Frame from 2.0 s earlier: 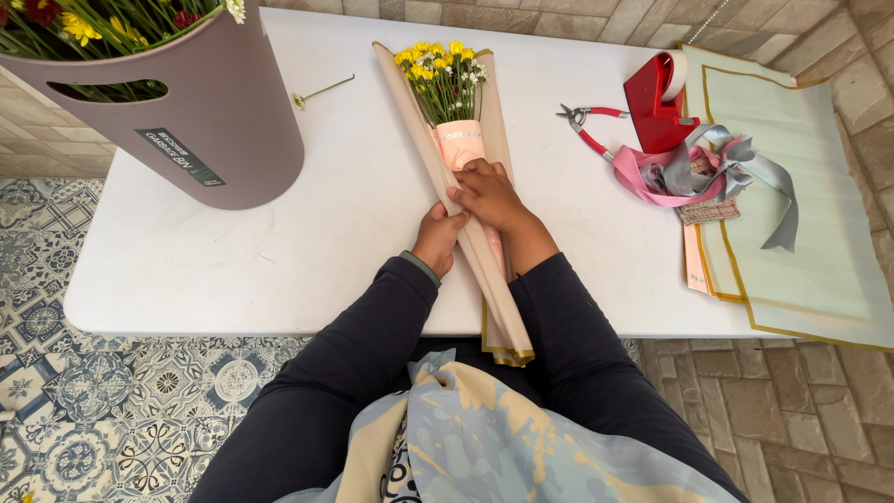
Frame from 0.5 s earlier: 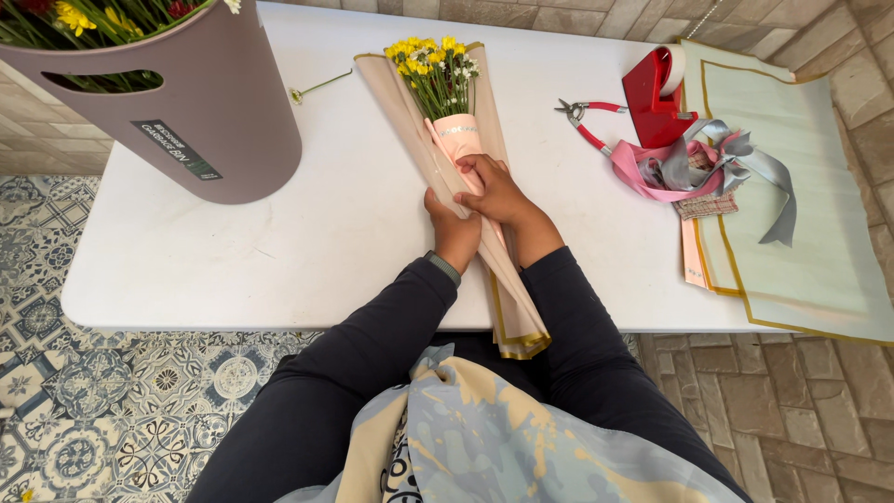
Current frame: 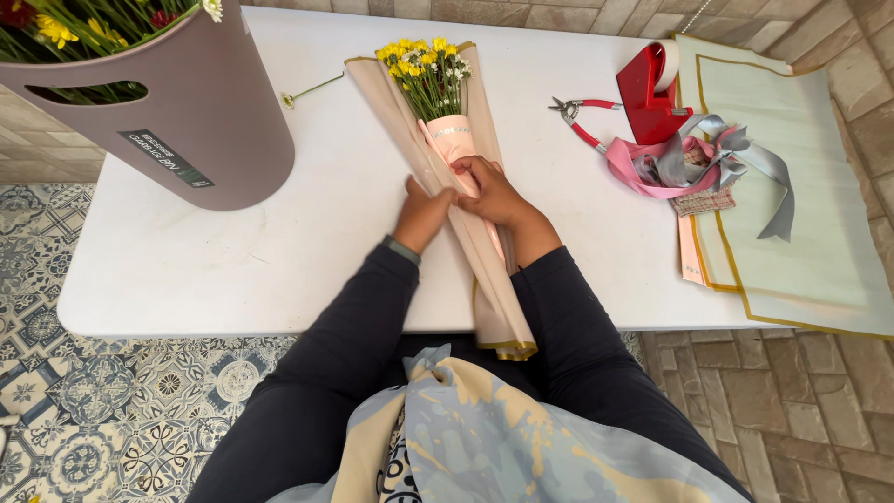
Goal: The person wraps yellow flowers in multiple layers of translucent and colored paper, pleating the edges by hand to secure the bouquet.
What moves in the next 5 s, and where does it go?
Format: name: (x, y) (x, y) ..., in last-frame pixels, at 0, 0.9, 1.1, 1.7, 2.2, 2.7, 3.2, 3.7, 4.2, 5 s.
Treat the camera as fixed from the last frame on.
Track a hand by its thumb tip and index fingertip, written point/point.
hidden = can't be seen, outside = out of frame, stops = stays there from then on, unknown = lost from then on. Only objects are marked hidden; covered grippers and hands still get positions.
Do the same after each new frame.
yellow flower bouquet in pink and translucent beige paper: (458, 163) (466, 167) (466, 168) (468, 171) (465, 170) (471, 176) (465, 172) (469, 180) stops
left hand: (455, 192)/(413, 177) (408, 103)/(378, 106) (410, 92)/(375, 97) (386, 66)/(348, 68) (404, 86)/(374, 89) (374, 75)/(342, 67) (484, 242)/(445, 198) (512, 263)/(488, 232) (516, 266)/(518, 243) (512, 267)/(512, 243)
right hand: (454, 200)/(454, 166) (460, 204)/(461, 170) (461, 207)/(461, 174) (461, 208)/(461, 175) (461, 210)/(460, 177) (466, 215)/(465, 183) (467, 210)/(464, 180) (472, 213)/(471, 186) (475, 217)/(471, 189) (509, 222)/(524, 221)

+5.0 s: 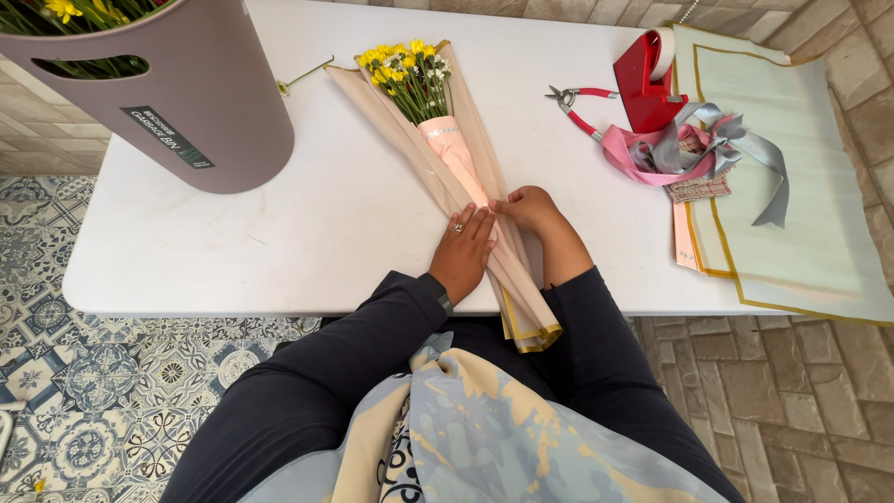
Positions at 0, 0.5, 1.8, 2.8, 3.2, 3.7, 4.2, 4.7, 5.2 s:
left hand: (494, 243)/(494, 220) (495, 243)/(495, 220) (495, 243)/(486, 218) (491, 241)/(475, 209) (495, 240)/(477, 211) (494, 249)/(476, 220) (502, 258)/(482, 216) (505, 252)/(487, 213) (492, 216)/(488, 204)
right hand: (494, 202)/(509, 203) (497, 207)/(496, 195) (495, 231)/(492, 208) (504, 233)/(496, 210) (504, 232)/(500, 207) (496, 230)/(500, 210) (508, 276)/(517, 258) (506, 321)/(515, 282) (513, 258)/(518, 237)

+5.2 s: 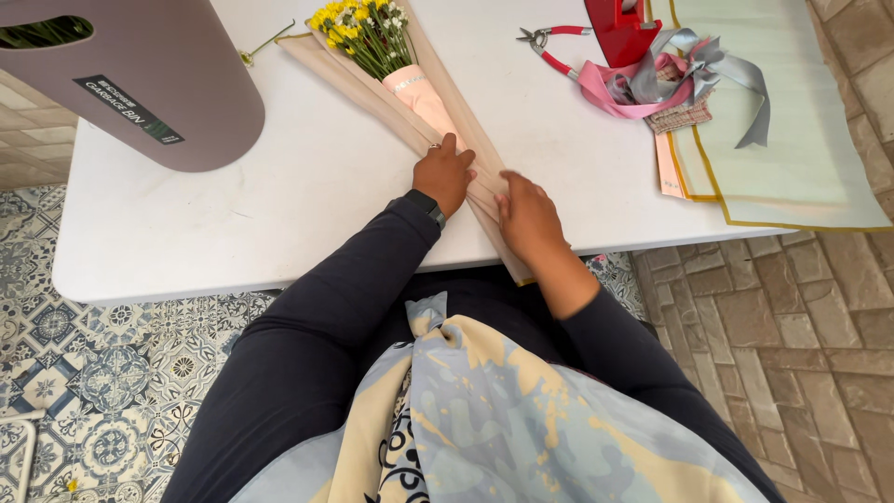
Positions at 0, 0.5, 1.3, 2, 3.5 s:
yellow flower bouquet in pink and translucent beige paper: (429, 110) (431, 110) (430, 105) (433, 109) (442, 95)
left hand: (473, 170)/(468, 158) (476, 174)/(474, 158) (494, 199)/(488, 179) (489, 218)/(496, 191) (511, 198)/(520, 174)
right hand: (496, 205)/(500, 185) (506, 205)/(510, 197) (494, 219)/(501, 207) (501, 239)/(503, 218) (658, 37)/(657, 38)

